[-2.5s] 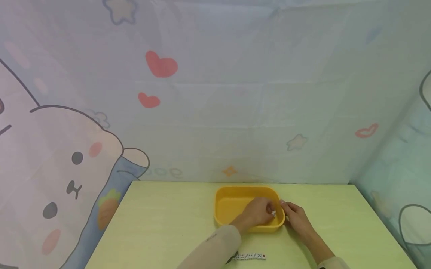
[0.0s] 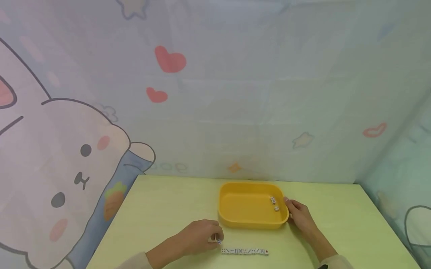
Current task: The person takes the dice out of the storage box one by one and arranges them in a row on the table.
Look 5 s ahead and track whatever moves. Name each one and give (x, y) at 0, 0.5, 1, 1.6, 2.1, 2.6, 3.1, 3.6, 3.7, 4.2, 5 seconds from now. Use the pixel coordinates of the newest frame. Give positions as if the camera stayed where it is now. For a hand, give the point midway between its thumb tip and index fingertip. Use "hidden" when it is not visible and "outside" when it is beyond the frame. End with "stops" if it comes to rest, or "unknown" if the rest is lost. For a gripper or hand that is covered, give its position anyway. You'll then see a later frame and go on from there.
small white die: (220, 241) (220, 250) stops
small white die: (277, 208) (277, 208) (277, 208) (277, 208) (277, 208) (277, 208) (278, 209) (274, 208) (272, 207) (250, 216) (221, 232)
left hand: (219, 238) (218, 245) (220, 245) (248, 221) (267, 201) (272, 202) (272, 206) (271, 204) (270, 204) (249, 211) (222, 227)

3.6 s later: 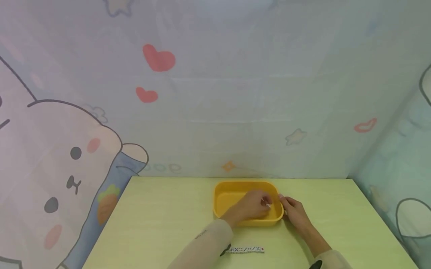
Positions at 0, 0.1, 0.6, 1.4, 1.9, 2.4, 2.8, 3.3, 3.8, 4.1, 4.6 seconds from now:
small white die: (269, 205) (267, 204) (244, 214) (215, 231) (210, 245) (210, 249) (211, 250) hidden hidden hidden hidden
left hand: (265, 202) (264, 201) (243, 209) (216, 226) (208, 239) (211, 242) (212, 245) (232, 229) (258, 196) (264, 194) (265, 194)

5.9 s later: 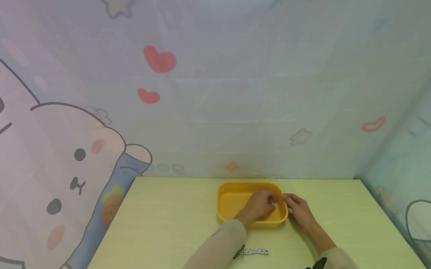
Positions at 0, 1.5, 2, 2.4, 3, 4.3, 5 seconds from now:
small white die: (273, 205) (243, 207) (221, 220) (211, 240) (210, 249) (209, 252) (207, 255)
left hand: (269, 200) (243, 202) (223, 215) (213, 232) (213, 242) (213, 244) (237, 227)

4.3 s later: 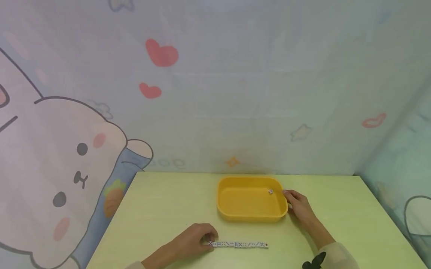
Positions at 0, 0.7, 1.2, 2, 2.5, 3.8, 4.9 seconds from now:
small white die: (271, 192) (271, 192) (271, 192) (271, 192) (272, 198) (206, 222) (203, 244)
left hand: (214, 236) (238, 219) (258, 191) (269, 192) (268, 194) (207, 218) (205, 238)

